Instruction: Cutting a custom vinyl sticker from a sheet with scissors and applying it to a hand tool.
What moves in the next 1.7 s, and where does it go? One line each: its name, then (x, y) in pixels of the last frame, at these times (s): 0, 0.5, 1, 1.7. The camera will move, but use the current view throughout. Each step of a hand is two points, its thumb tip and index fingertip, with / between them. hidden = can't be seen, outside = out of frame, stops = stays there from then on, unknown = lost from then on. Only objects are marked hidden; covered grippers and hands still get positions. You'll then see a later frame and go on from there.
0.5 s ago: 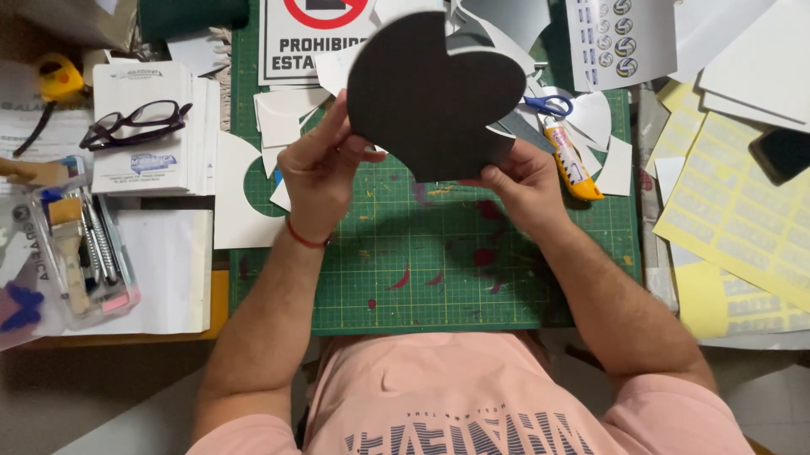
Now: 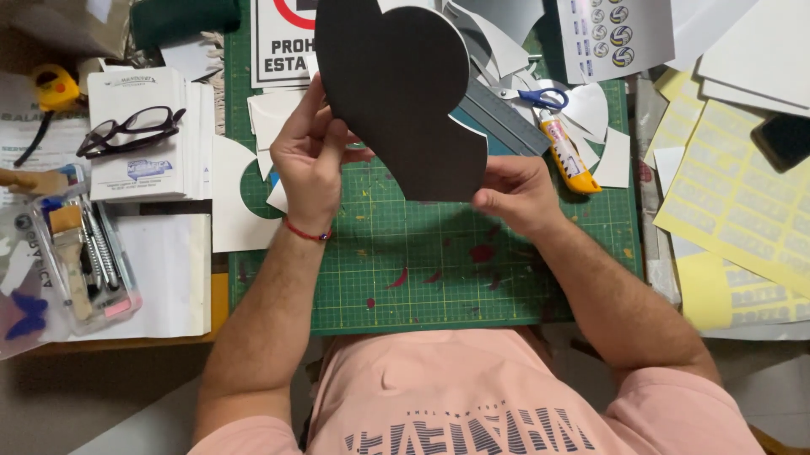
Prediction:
left hand: (341, 121)/(316, 78) (348, 123)/(328, 84) (346, 134)/(320, 95) (414, 184)/(368, 114)
right hand: (475, 201)/(462, 162) (488, 180)/(465, 155) (485, 166)/(468, 139) (481, 168)/(464, 145)

